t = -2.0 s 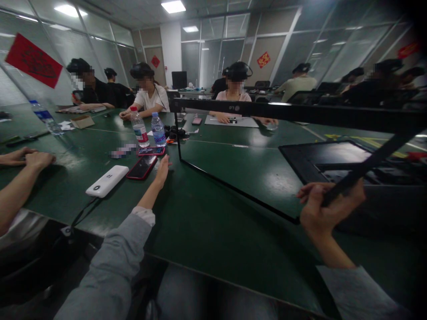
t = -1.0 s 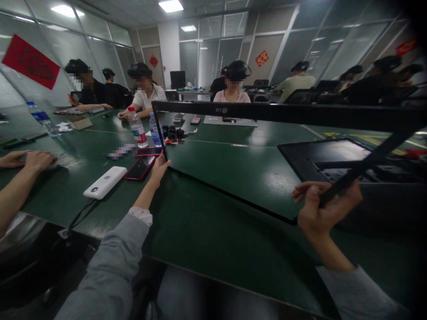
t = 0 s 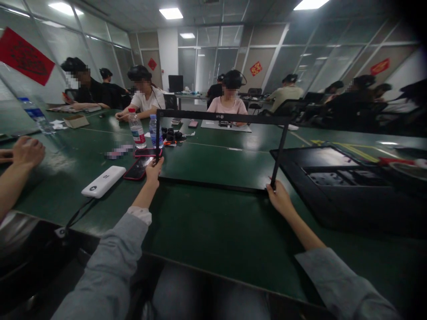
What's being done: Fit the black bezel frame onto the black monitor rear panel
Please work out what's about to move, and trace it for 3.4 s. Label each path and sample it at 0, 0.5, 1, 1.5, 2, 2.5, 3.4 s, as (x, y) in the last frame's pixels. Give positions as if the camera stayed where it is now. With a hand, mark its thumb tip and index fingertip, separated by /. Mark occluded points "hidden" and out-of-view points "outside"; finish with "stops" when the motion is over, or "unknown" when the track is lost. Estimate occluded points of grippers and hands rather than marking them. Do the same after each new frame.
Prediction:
black bezel frame: (219, 151) (212, 164) (212, 168) stops
left hand: (165, 157)/(161, 162) (163, 167)/(162, 165) (163, 169)/(161, 167) (163, 169)/(161, 167) (164, 170)/(162, 167) (164, 170)/(162, 168) (182, 172)/(181, 170)
right hand: (266, 184)/(269, 180) (263, 183)/(263, 188) (264, 183)/(264, 189) (264, 184)/(263, 188) (265, 184)/(262, 186) (265, 185)/(262, 186) (265, 182)/(263, 181)

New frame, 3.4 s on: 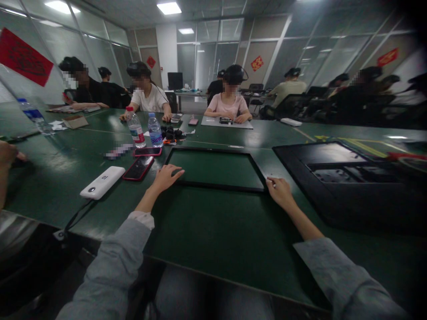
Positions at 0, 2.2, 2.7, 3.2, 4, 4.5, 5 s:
black bezel frame: (213, 168) (223, 144) (241, 137) (224, 161) stops
black monitor rear panel: (344, 180) hidden (238, 169) (222, 163) stops
left hand: (182, 172)/(181, 169) (181, 170)/(176, 169) (183, 168)/(178, 166) (186, 177)/(180, 172) (172, 168)/(167, 163) stops

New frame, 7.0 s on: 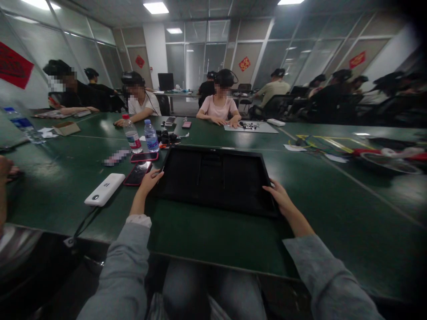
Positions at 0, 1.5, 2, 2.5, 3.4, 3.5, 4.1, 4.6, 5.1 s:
black bezel frame: (213, 179) hidden hidden (267, 149) (214, 153) (213, 163) (210, 171) stops
black monitor rear panel: (213, 180) hidden (345, 184) stops

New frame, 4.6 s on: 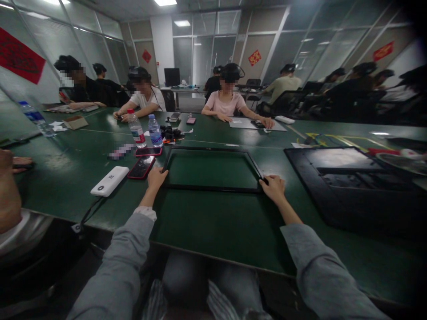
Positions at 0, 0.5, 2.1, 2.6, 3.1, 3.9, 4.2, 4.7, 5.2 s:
black bezel frame: (211, 169) (211, 170) (212, 170) (212, 161) (215, 143) (224, 156) (227, 151) (222, 161) (220, 166)
black monitor rear panel: (350, 185) (350, 185) hidden hidden (283, 171) (217, 165) stops
left hand: (167, 171)/(166, 169) (166, 170)/(165, 168) (180, 187)/(176, 184) (177, 181)/(173, 178) (174, 174)/(171, 172) (191, 181)/(186, 174) (189, 172)/(185, 167) (187, 179)/(184, 175) (173, 167)/(170, 161)

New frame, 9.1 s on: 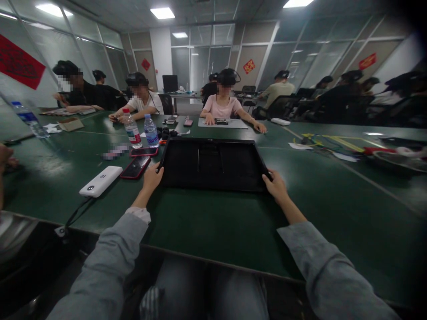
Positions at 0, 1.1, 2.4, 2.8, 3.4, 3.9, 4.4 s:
left hand: (162, 168)/(161, 162) (162, 167)/(161, 163) (191, 173)/(189, 164) (189, 173)/(189, 164) (188, 172)/(189, 164) (188, 172)/(189, 164) (195, 176)/(195, 168)
right hand: (261, 174)/(264, 169) (264, 174)/(264, 170) (228, 172)/(226, 166) (229, 173)/(227, 167) (229, 173)/(227, 168) (227, 173)/(226, 167) (220, 177)/(224, 169)

